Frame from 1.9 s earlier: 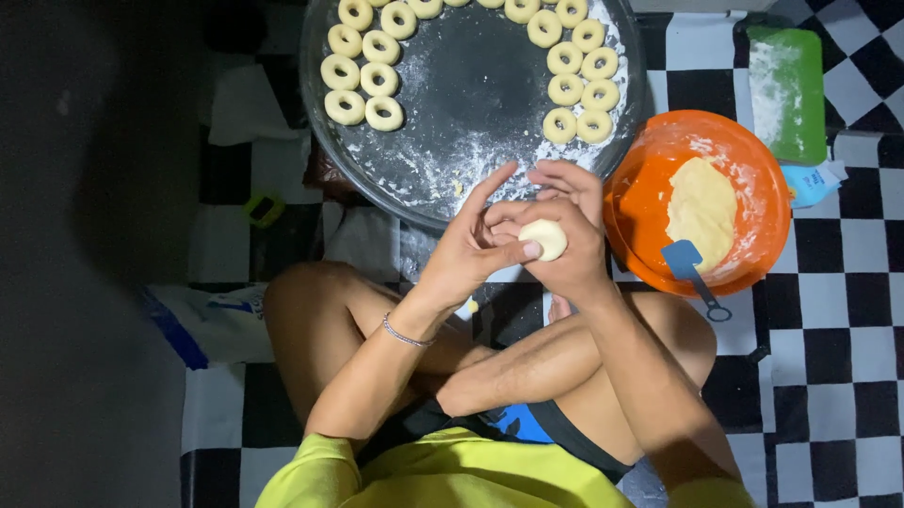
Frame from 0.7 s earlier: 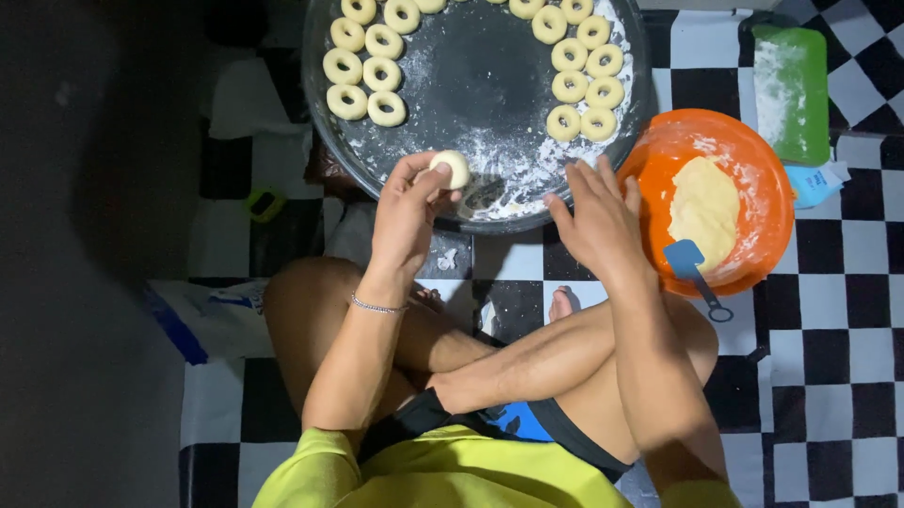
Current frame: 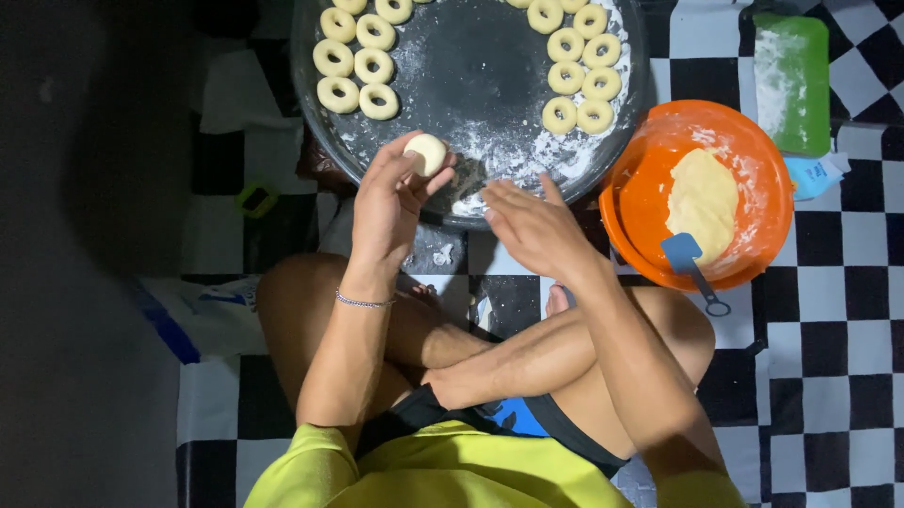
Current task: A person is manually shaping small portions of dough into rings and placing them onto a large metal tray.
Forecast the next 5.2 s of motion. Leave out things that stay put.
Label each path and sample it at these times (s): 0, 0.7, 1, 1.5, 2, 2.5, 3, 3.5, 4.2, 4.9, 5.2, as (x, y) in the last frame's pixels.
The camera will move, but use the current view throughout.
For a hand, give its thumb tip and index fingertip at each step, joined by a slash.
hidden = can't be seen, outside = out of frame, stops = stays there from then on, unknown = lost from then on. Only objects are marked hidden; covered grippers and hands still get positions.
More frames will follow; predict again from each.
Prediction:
small piece of pale dough: (425, 154) (465, 170) (467, 172) (469, 174) (479, 175) (480, 177) (480, 172) (476, 166) (499, 200) (514, 221) (508, 225)
left hand: (409, 153)/(417, 131) (439, 169)/(459, 150) (450, 174)/(464, 153) (446, 172)/(470, 155) (444, 166)/(476, 157) (447, 174)/(477, 160) (453, 179)/(477, 164) (432, 167)/(469, 153) (498, 205)/(475, 168) (517, 227)/(492, 163) (513, 228)/(488, 160)
right hand: (493, 213)/(488, 195) (500, 204)/(484, 161) (491, 212)/(473, 167) (475, 217)/(458, 175) (491, 209)/(491, 154) (480, 215)/(495, 150) (463, 227)/(484, 161) (459, 232)/(465, 174) (494, 211)/(491, 177) (481, 217)/(494, 200) (475, 228)/(485, 201)

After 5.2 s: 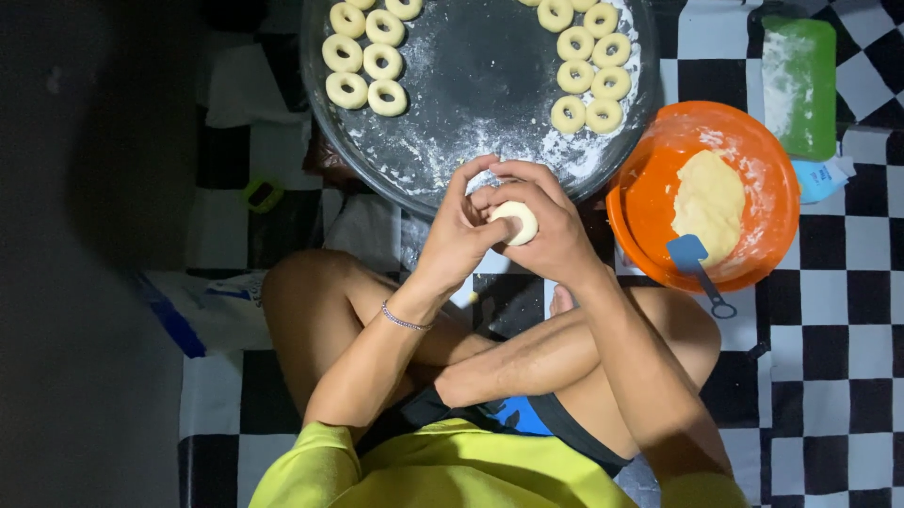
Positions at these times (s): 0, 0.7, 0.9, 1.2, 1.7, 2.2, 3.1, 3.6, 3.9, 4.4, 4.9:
small piece of pale dough: (513, 223) (514, 223) (511, 220) (511, 215) (507, 186) (513, 197) (510, 197) (515, 196) (500, 206) (513, 200) (507, 203)
left hand: (518, 226)/(494, 157) (517, 223)/(492, 156) (513, 220)/(489, 153) (505, 217)/(483, 151) (485, 201)/(479, 150) (505, 201)/(502, 163) (496, 201)/(511, 191) (491, 197)/(511, 198) (481, 188)/(496, 206) (488, 186)/(508, 199) (487, 181)/(515, 189)
right hand: (480, 225)/(491, 198) (487, 219)/(497, 198) (487, 216)/(496, 195) (499, 221)/(495, 178) (520, 192)/(515, 171) (516, 201)/(516, 184) (526, 192)/(516, 174) (533, 192)/(520, 174) (521, 207)/(508, 190) (527, 198)/(518, 179) (525, 197)/(520, 181)

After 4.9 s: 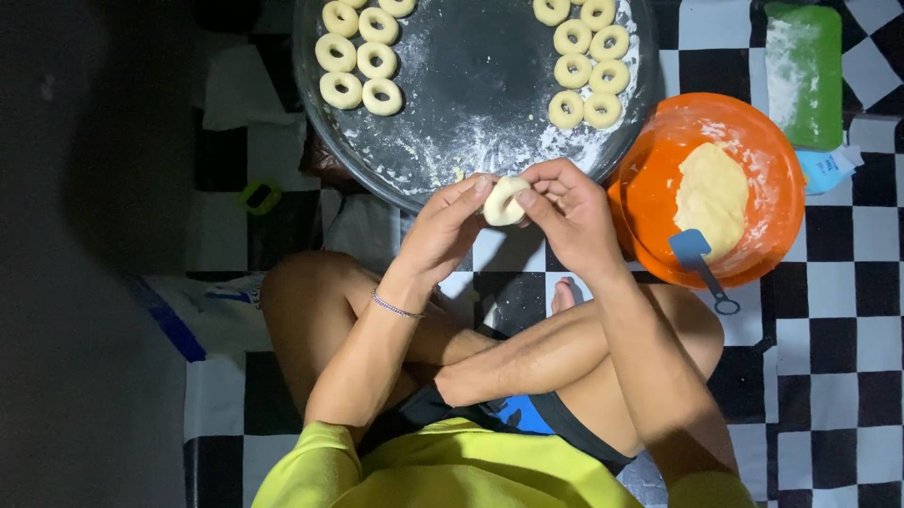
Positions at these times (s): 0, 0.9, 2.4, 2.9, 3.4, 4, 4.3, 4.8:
right hand: (524, 194)/(519, 178) (527, 195)/(516, 171) (505, 219)/(503, 174) (511, 212)/(503, 179) (514, 214)/(506, 172) (523, 209)/(507, 175) (525, 204)/(511, 174) (514, 206)/(500, 175)

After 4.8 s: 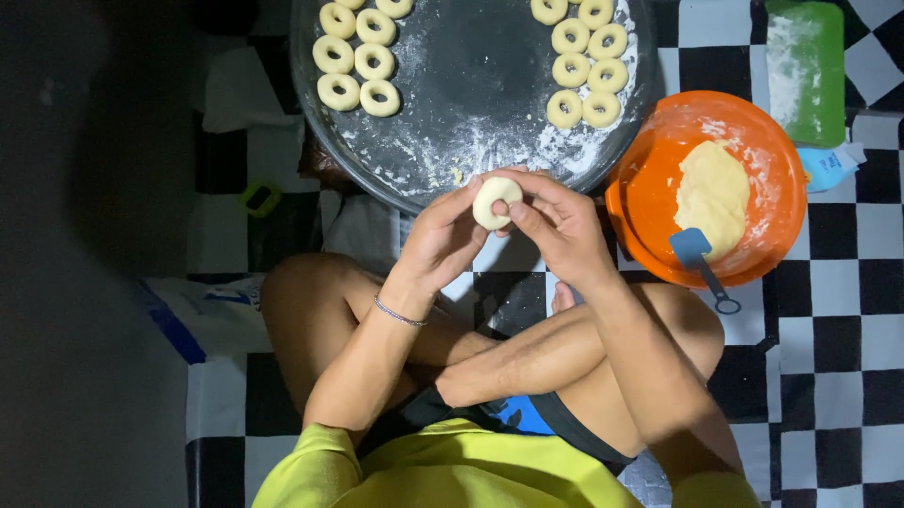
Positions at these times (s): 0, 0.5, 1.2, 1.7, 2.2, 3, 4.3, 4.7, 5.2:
small piece of pale dough: (497, 203) (503, 199) (507, 205) (505, 208) (509, 189) (507, 193) (439, 152) (475, 170) (478, 179)
left hand: (478, 178)/(517, 172) (468, 185)/(500, 184) (477, 187)/(515, 182) (478, 185)/(507, 192) (481, 187)/(512, 187) (467, 179)/(499, 180) (411, 142)/(446, 141) (448, 159)/(480, 162) (457, 174)/(480, 177)
right hand: (513, 204)/(499, 174) (523, 206)/(512, 173) (524, 203)/(512, 173) (524, 203)/(514, 181) (533, 191)/(516, 167) (523, 198)/(521, 163) (479, 215)/(479, 208) (515, 196)/(500, 165) (469, 241)/(465, 175)

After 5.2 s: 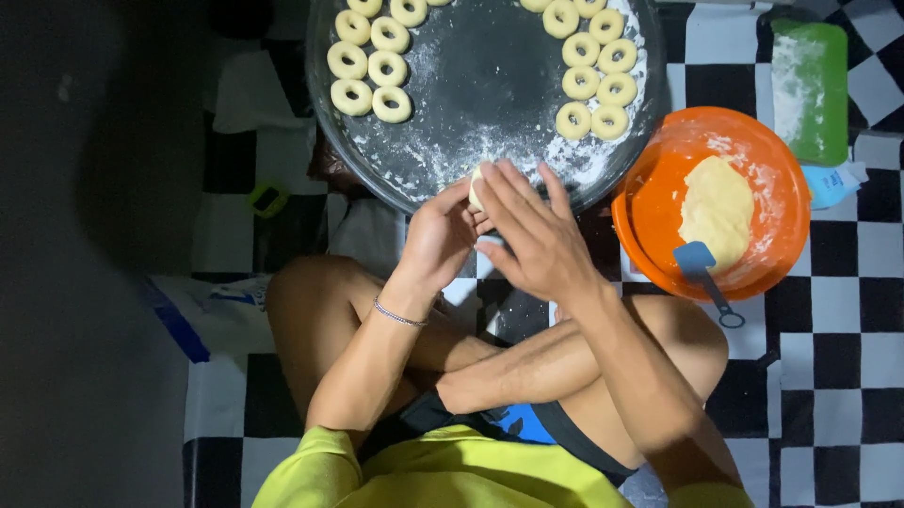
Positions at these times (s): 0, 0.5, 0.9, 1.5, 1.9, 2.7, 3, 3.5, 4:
small piece of pale dough: (486, 186) (489, 182) (490, 197) (508, 204) (513, 213) (518, 201) (518, 196) (502, 205) (508, 207)
left hand: (465, 181)/(488, 184) (468, 174)/(489, 179) (465, 169)/(500, 165) (479, 182)/(514, 189) (491, 199)/(515, 209) (493, 195)/(516, 185) (497, 197)/(518, 193) (487, 179)/(518, 174) (488, 179)/(517, 185)
right hand: (477, 247)/(474, 182) (462, 254)/(458, 202) (505, 220)/(512, 173) (525, 209)/(516, 175) (531, 211)/(515, 175) (533, 200)/(530, 169) (523, 202)/(524, 166) (512, 214)/(508, 182) (520, 206)/(513, 179)

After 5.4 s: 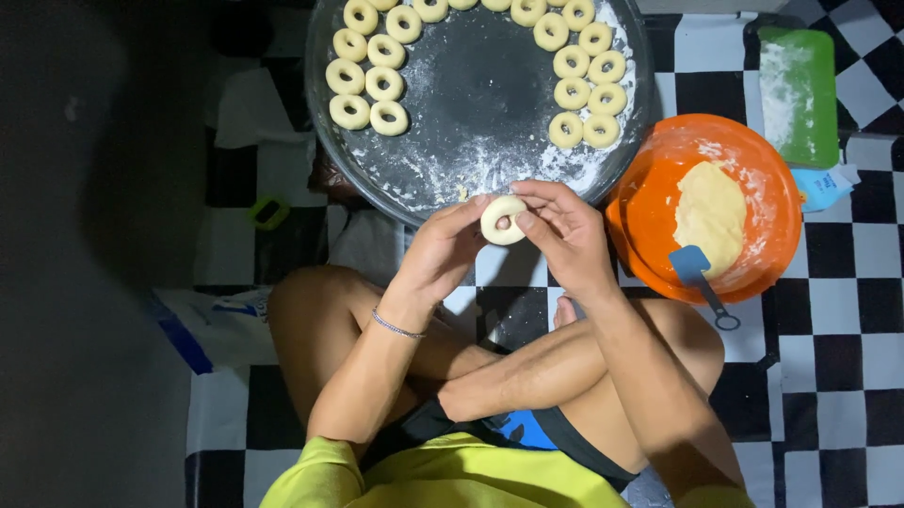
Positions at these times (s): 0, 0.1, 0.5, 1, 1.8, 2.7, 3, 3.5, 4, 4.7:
left hand: (481, 195)/(504, 207) (479, 192)/(507, 201) (475, 193)/(505, 191) (472, 186)/(506, 207) (485, 194)/(516, 216) (477, 201)/(509, 217) (482, 215)/(516, 229) (485, 214)/(507, 222) (481, 197)/(516, 215) (488, 199)/(520, 207)
right hand: (514, 218)/(510, 187) (512, 218)/(506, 193) (501, 230)/(496, 192) (511, 223)/(511, 192) (517, 221)/(503, 196) (516, 228)/(503, 205) (522, 226)/(515, 185) (531, 217)/(510, 191) stops

